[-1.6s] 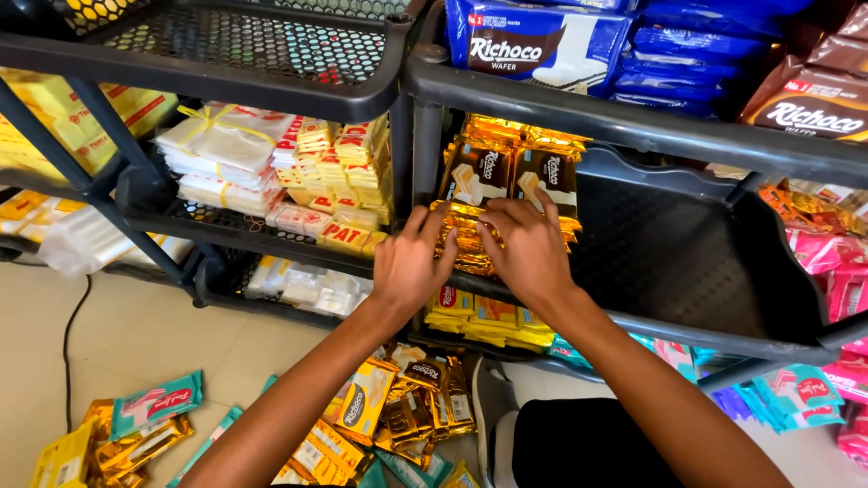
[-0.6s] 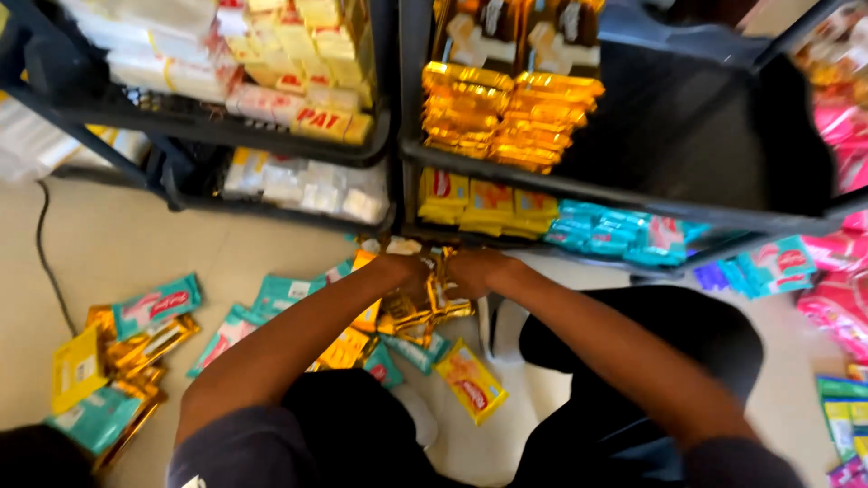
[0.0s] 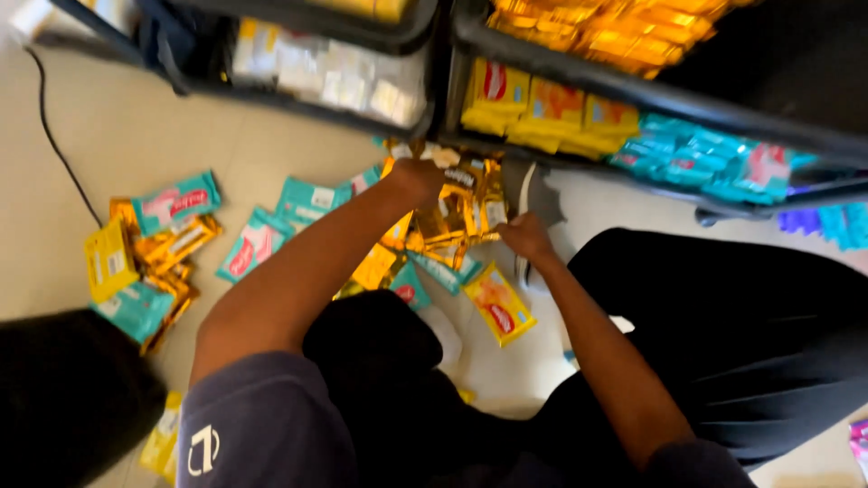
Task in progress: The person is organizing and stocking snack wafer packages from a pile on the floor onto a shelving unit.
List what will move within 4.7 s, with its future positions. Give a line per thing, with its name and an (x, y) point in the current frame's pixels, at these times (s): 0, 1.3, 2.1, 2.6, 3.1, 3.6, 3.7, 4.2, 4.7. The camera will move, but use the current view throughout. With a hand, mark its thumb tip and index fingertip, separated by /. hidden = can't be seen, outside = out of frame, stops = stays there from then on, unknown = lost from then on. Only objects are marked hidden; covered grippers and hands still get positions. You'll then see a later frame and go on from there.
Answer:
brown and gold Richoco wafer pack: (441, 217) (444, 226) (489, 230) (503, 170) outside outside outside outside outside
left hand: (426, 205)/(425, 193) (417, 258)/(429, 260) (480, 217)/(495, 215) (475, 116)/(514, 118) (551, 27)/(556, 0) outside outside outside outside
right hand: (496, 229)/(511, 242) (456, 241)/(462, 242) (515, 223)/(502, 182) (554, 230)/(527, 133) outside outside outside outside outside

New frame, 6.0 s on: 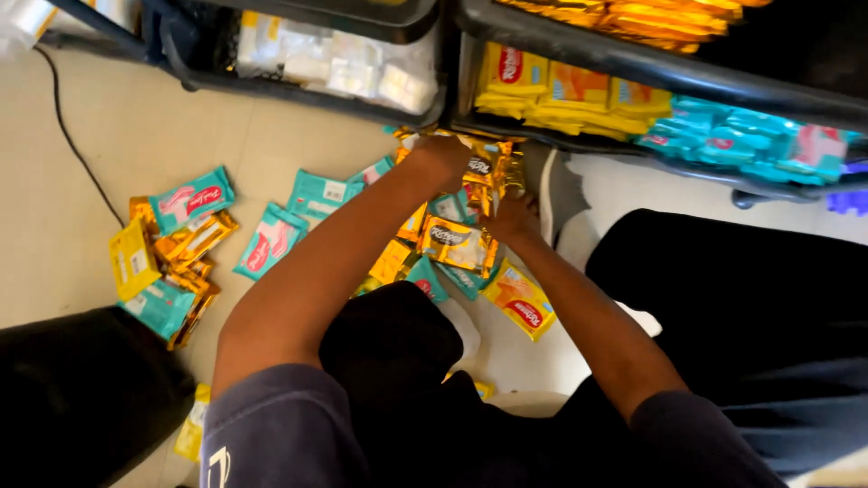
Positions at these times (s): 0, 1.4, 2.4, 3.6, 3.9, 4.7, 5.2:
brown and gold Richoco wafer pack: (507, 179) (548, 239) outside outside outside outside outside
left hand: (446, 183)/(448, 171) (497, 237)/(526, 244) outside outside outside outside outside
right hand: (477, 217)/(516, 194) (616, 249)/(582, 216) (710, 47)/outside outside outside outside outside

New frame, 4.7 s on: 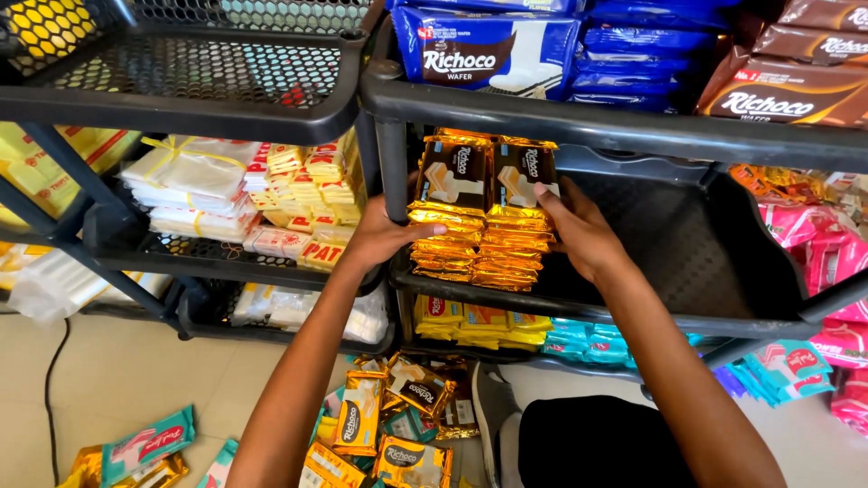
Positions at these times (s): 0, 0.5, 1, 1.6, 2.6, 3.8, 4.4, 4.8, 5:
pair of yellow and brown Richoco wafer packs: (358, 412) (358, 412) (358, 412) (358, 412) (358, 412) (358, 412) (358, 412) (399, 391) (404, 394)
left hand: (441, 228)/(423, 177) (378, 180)/(401, 169) (424, 154)/(428, 149) (428, 123)/(437, 125) (401, 106)/(414, 112) (385, 332)/(351, 333) (383, 408)/(368, 393) (385, 415)/(372, 380) (389, 416)/(369, 373)
right hand: (540, 188)/(540, 180) (601, 149)/(587, 143) (578, 142)/(594, 131) (661, 215)/(713, 188) (590, 110)/(616, 89) (472, 338)/(468, 336) (435, 379)/(455, 356) (437, 397)/(460, 364) (450, 407)/(467, 379)

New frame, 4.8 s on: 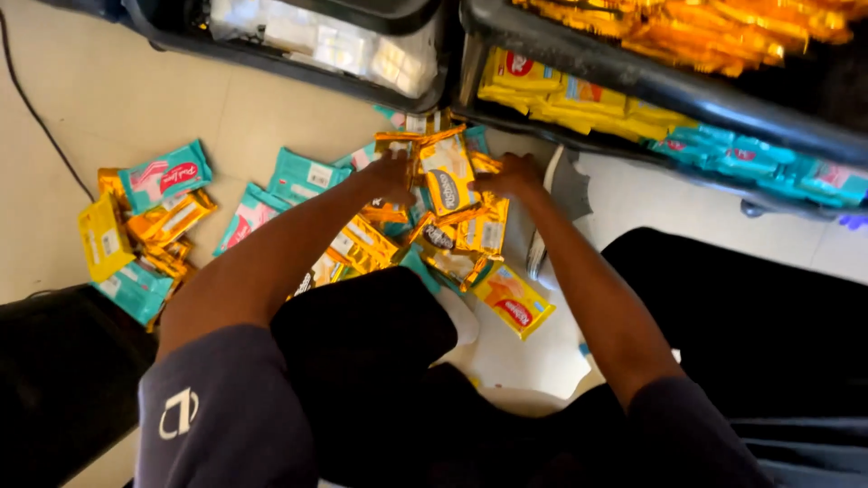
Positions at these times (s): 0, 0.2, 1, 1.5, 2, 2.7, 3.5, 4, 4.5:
pair of yellow and brown Richoco wafer packs: (441, 176) (446, 180) (436, 217) (471, 246) hidden hidden hidden hidden hidden
left hand: (413, 199)/(401, 160) (417, 200)/(398, 151) (405, 210)/(378, 173) (445, 190)/(463, 172) (532, 215)/(544, 199) (653, 204)/(677, 146) outside outside outside
right hand: (472, 189)/(504, 158) (485, 202)/(508, 175) (452, 229)/(462, 194) (496, 213)/(501, 152) (571, 306)/(616, 202) (653, 266)/(783, 141) outside outside outside

